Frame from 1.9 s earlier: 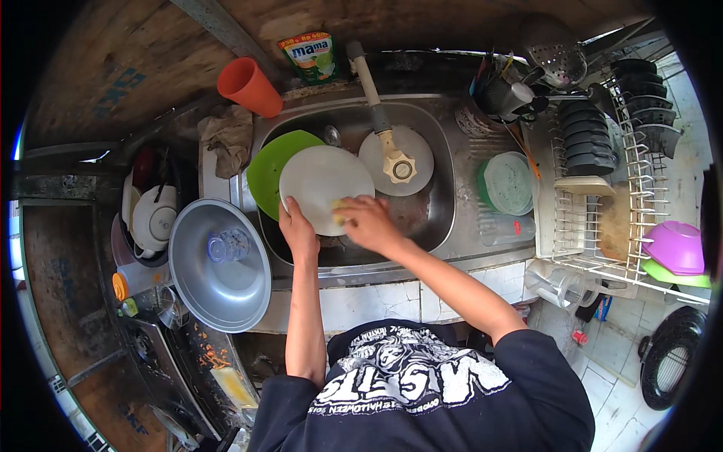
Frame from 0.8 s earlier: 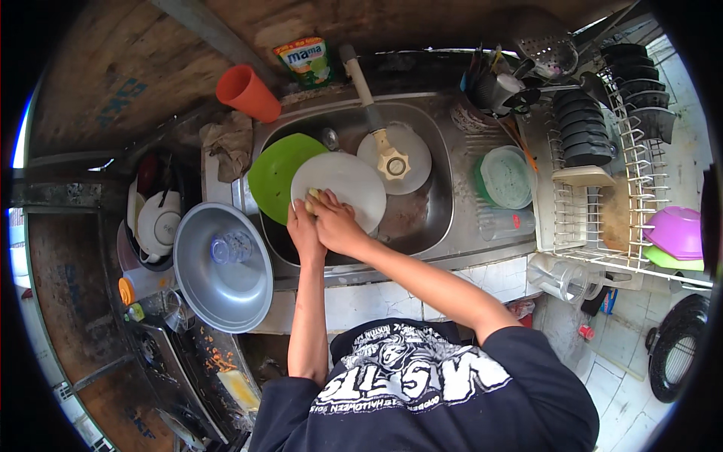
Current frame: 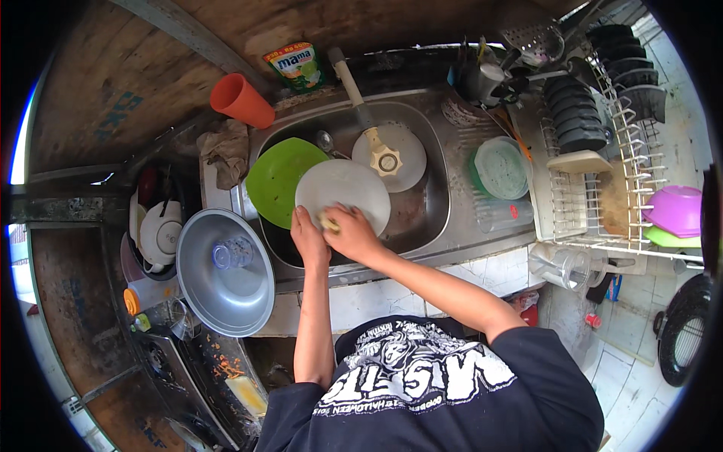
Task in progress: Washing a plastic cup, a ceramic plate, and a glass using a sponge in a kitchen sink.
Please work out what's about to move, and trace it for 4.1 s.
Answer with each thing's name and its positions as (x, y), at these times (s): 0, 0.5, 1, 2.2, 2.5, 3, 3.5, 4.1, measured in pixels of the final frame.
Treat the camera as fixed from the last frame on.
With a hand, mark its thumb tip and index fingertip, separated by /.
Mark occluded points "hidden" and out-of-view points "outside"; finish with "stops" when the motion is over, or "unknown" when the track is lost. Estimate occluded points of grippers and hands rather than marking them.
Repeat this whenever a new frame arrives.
white ceramic plate: (343, 200) (342, 209) (339, 207) (345, 205) (343, 208) (333, 210) (329, 208) (324, 203)
yellow sponge: (329, 223) (301, 186) (305, 201) (303, 198) (309, 200) (309, 234) (333, 199) (319, 235)
left hand: (298, 210)/(311, 204) (291, 215)/(304, 206) (288, 215)/(300, 207) (295, 208)/(309, 200) (292, 211)/(307, 204) (284, 211)/(299, 207) (283, 212)/(295, 204) (276, 214)/(287, 204)
right hand: (325, 226)/(323, 207) (306, 203)/(302, 181) (312, 217)/(304, 200) (315, 217)/(307, 196) (320, 212)/(309, 204) (325, 241)/(308, 227) (344, 200)/(343, 193) (336, 249)/(327, 228)

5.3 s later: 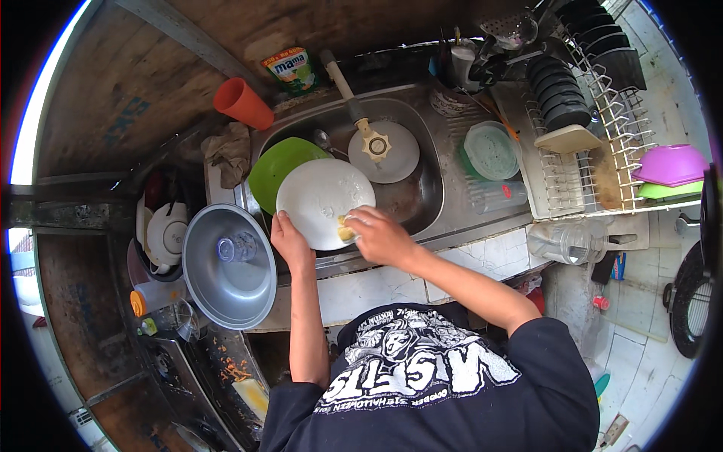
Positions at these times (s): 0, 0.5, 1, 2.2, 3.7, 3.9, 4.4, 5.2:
white ceramic plate: (325, 203) (328, 204) (326, 208) (332, 202) (322, 192) (334, 195) (314, 190) (322, 190)
yellow sponge: (346, 228) (357, 213) (352, 211) (336, 174) (310, 206) (289, 188) (302, 236) (301, 130)
left hand: (281, 211)/(291, 203) (285, 207)/(295, 201) (282, 208)/(292, 202) (287, 208)/(297, 201) (275, 201)/(284, 193) (282, 199)/(291, 191) (265, 201)/(275, 193) (274, 207)/(289, 195)
right hand: (364, 231)/(352, 218) (371, 231)/(356, 215) (372, 229)/(354, 214) (351, 200)/(336, 180) (321, 227)/(310, 206) (308, 200)/(297, 181) (324, 240)/(299, 225) (301, 157)/(293, 138)

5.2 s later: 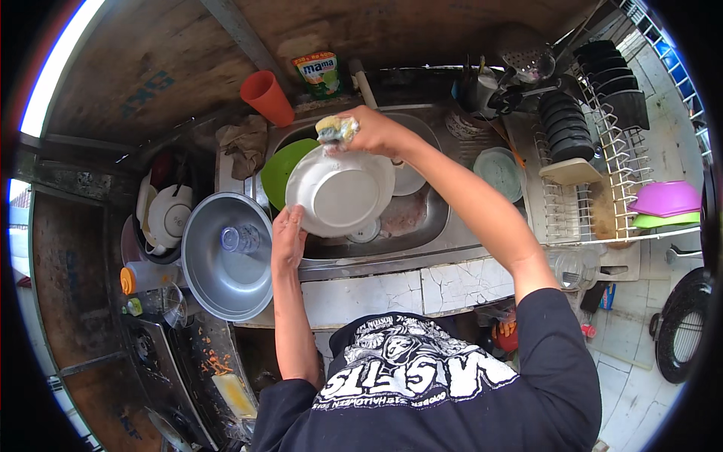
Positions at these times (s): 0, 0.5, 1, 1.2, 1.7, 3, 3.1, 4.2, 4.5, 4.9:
white ceramic plate: (340, 191) (337, 193) (326, 178) (313, 186) (333, 204) (332, 194) (327, 193) (353, 219) (339, 206) (346, 212)
yellow sponge: (331, 130) (289, 192) (346, 217) (354, 173) (294, 205) (314, 238) (348, 234) (328, 179) (307, 232) (355, 187)
left hand: (290, 201)/(305, 192) (291, 196)/(302, 186) (283, 194)/(292, 183) (270, 204)/(278, 193) (286, 203)/(297, 193) (282, 204)/(295, 193) (278, 203)/(291, 190) (307, 210)/(317, 203) (293, 211)/(305, 203) (302, 209)/(314, 199)
right hand: (328, 156)/(320, 137) (295, 199)/(284, 184) (350, 216)/(342, 209) (353, 177)/(350, 165) (298, 209)/(296, 197) (316, 237)/(308, 227) (346, 242)/(341, 234) (327, 186)/(328, 178) (318, 239)/(309, 228) (351, 199)/(348, 188)

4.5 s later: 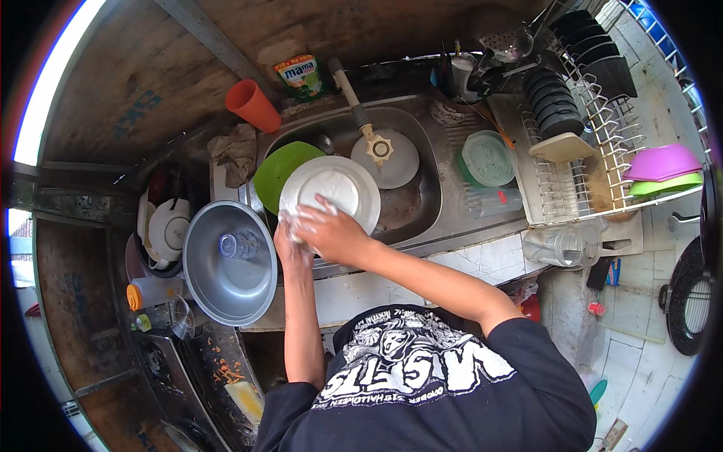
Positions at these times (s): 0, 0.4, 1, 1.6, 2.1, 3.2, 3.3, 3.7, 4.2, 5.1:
white ceramic plate: (330, 203) (338, 209) (343, 203) (375, 187) (397, 170) (346, 158) (341, 162) (356, 167) (367, 172) (416, 166)
yellow sponge: (296, 231) (340, 182) (338, 225) (500, 141) (478, 132) stops
left hand: (285, 213)/(297, 204) (294, 210)/(305, 200) (298, 209)/(310, 200) (343, 188)/(347, 180) (364, 172)/(374, 166) (329, 174)/(330, 167) (323, 179)/(323, 172) (327, 187)/(328, 181) (346, 182)/(348, 175) (361, 159)/(365, 155)
right hand: (311, 238)/(301, 228) (340, 196)/(336, 184) (344, 233)/(337, 220) (489, 153)/(495, 145) (434, 179)/(430, 176) (368, 167)/(367, 167) (364, 162)/(364, 161) (374, 152)/(374, 143) (381, 182)/(392, 161) (430, 140)/(432, 140)

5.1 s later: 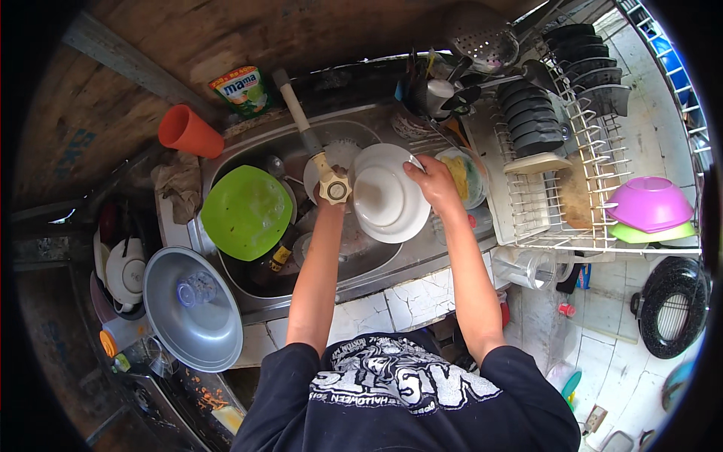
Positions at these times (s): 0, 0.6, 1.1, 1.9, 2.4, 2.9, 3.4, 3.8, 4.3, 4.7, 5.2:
white ceramic plate: (391, 193) (384, 205) (359, 227) (349, 213) (390, 197) (382, 220) (366, 207) (357, 189) (335, 195) (332, 212) (332, 219)
left hand: (331, 174)/(334, 170) (343, 193)/(350, 185) (320, 213)/(330, 211) (310, 205)/(318, 199) (351, 190)/(360, 191) (351, 181)/(370, 189) (336, 194)/(347, 176) (323, 193)/(329, 168) (306, 200)/(310, 174) (299, 218)/(302, 191) (301, 225)/(301, 200)
right hand: (407, 167)/(409, 164) (413, 174)/(406, 176) (343, 206)/(342, 190) (388, 201)/(378, 201) (404, 205)/(406, 207) (384, 250)/(386, 238) (370, 249)/(368, 228) (380, 191)/(380, 168) (359, 206)/(362, 183) (363, 192)/(365, 184) (362, 202)/(364, 195)

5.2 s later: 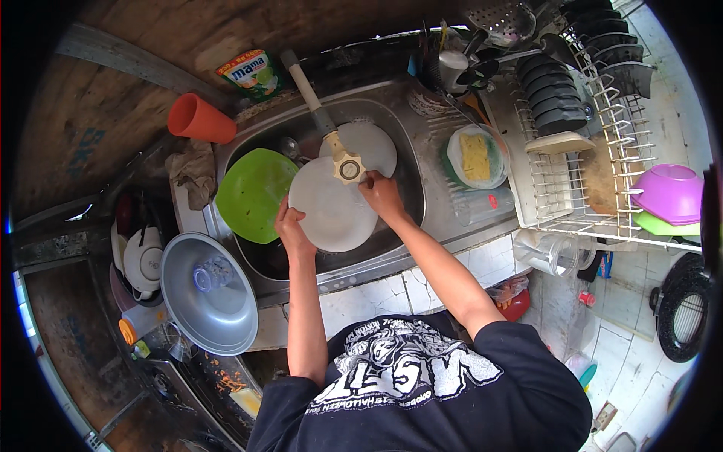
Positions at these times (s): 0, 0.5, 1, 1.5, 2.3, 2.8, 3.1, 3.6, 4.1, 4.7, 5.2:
white ceramic plate: (334, 205) (334, 205) (338, 202) (334, 201) (324, 198) (330, 196) (336, 192) (393, 197) (375, 198) (361, 175) (354, 167)
left hand: (300, 215)/(300, 188) (301, 215)/(299, 187) (302, 214)/(304, 187) (299, 210)/(300, 183) (290, 212)/(289, 187) (294, 209)/(293, 183) (301, 205)/(300, 177) (360, 164)/(358, 159) (330, 174)/(346, 176) (322, 176)/(332, 170) (316, 171)/(324, 165)
right hand: (364, 183)/(367, 175) (368, 185)/(371, 177) (362, 172)/(369, 173) (368, 174)/(369, 169) (362, 173)/(358, 169) (365, 169)/(365, 166) (367, 169)/(364, 168) (407, 157)/(415, 161) (393, 160)/(393, 168) (356, 206)/(347, 186) (357, 217)/(347, 199)

